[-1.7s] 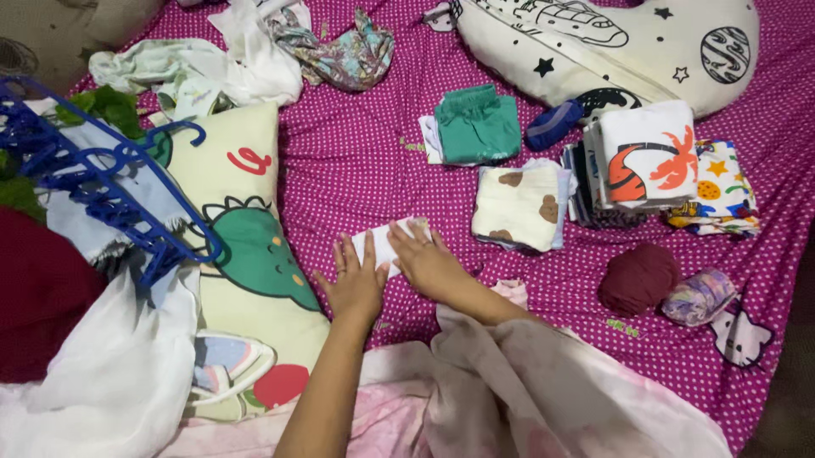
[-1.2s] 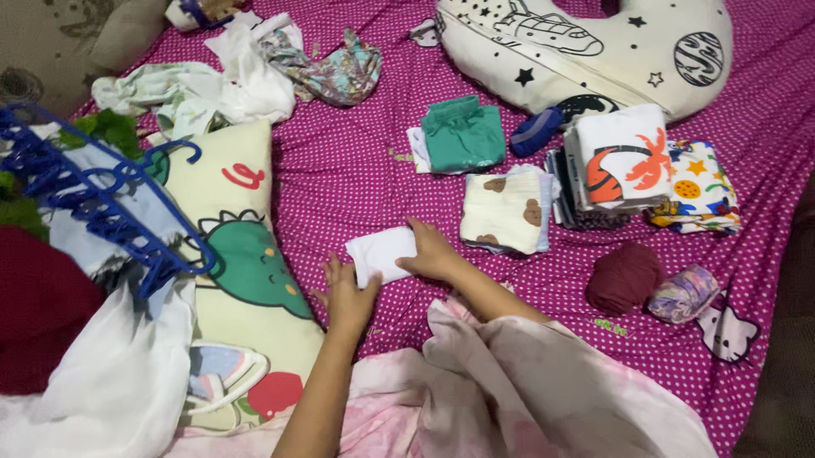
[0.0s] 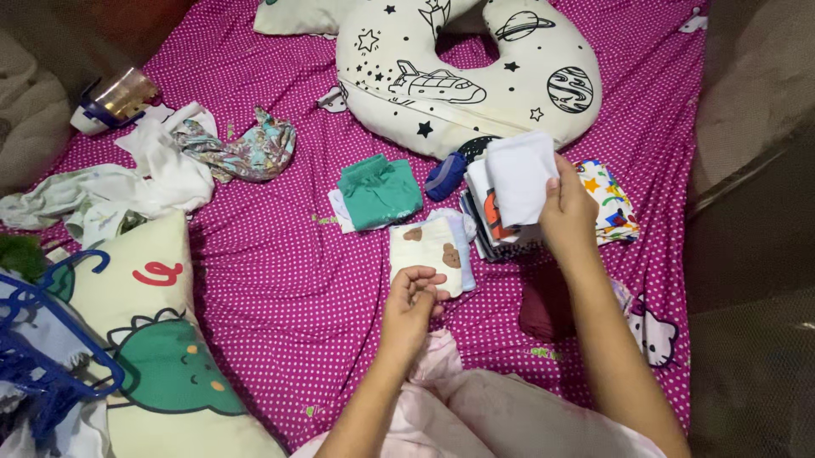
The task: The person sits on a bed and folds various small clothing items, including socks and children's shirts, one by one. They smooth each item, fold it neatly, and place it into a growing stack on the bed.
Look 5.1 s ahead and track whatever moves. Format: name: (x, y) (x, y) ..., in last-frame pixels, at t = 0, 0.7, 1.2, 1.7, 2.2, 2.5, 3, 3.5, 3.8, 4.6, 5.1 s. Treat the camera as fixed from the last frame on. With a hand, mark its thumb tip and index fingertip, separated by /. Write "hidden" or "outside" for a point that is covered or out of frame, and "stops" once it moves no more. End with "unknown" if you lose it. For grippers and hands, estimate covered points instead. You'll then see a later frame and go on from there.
small folded white cloth: (522, 178) (493, 200) stops
white child's shirt: (57, 426) (57, 426) (57, 426) outside outside outside (74, 370) (38, 420) (162, 403) (92, 455) (131, 410)
left hand: (430, 288)/(432, 272) (291, 360)/(282, 335) outside outside outside outside (124, 426)/(119, 387) (46, 455)/(91, 408) (177, 407)/(217, 379) (22, 440)/(84, 388) (114, 426)/(108, 391)
right hand: (549, 181)/(551, 157) (358, 249)/(363, 195) (72, 432)/(6, 389) outside outside outside outside outside (45, 356)/outside (82, 413)/(73, 385) (107, 333)/(94, 322)

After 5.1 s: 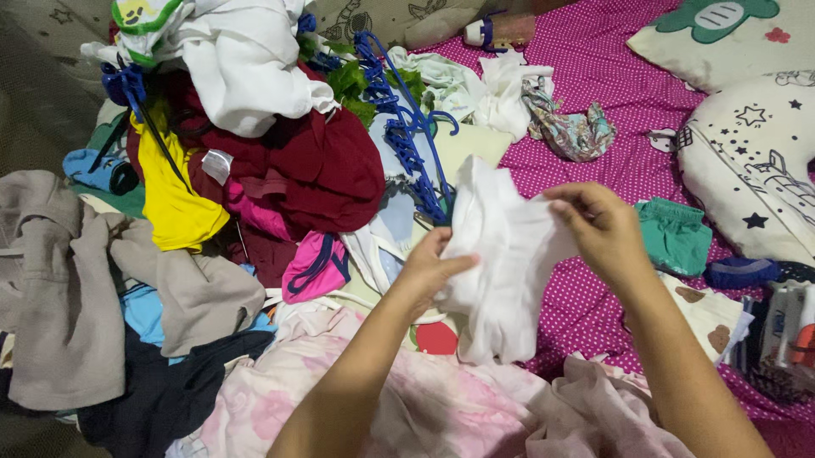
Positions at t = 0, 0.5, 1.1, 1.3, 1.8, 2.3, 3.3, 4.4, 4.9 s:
white child's shirt: (500, 258) (511, 242) (527, 249) (556, 243) (570, 238) (570, 245) (565, 324) (525, 245) (511, 254)
left hand: (475, 257)/(463, 231) (373, 198)/(371, 193) (427, 234)/(437, 228) (485, 274)/(487, 261) (447, 222)/(463, 222) (397, 209)/(406, 211) (462, 362)/(453, 358) (451, 241)/(467, 231) (480, 242)/(485, 234)
right hand: (555, 206)/(549, 193) (684, 176)/(677, 166) (574, 274)/(573, 228) (469, 330)/(495, 245) (531, 284)/(532, 244) (600, 256)/(589, 256) (661, 344)/(613, 323) (641, 249)/(604, 226) (551, 231)/(552, 201)

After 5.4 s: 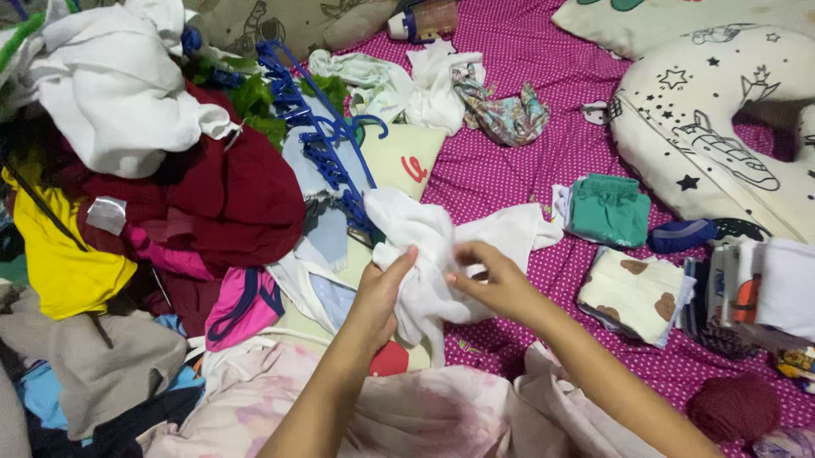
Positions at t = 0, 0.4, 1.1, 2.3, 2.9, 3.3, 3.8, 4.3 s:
white child's shirt: (439, 258) (446, 255) (464, 254) (450, 192) (552, 261) (533, 268) (515, 266) (500, 238)
left hand: (412, 250)/(422, 240) (421, 253)/(441, 251) (380, 243)/(408, 246) (244, 163)/(289, 149) (490, 313)/(487, 244) (429, 312)/(432, 305) (443, 306)/(441, 278) (392, 217)/(411, 219)
right hand: (450, 279)/(455, 254) (459, 278)/(459, 252) (573, 204)/(564, 203) (629, 247)/(615, 205) (493, 287)/(477, 269) (524, 310)/(504, 292) (559, 247)/(540, 239) (586, 211)/(545, 210)

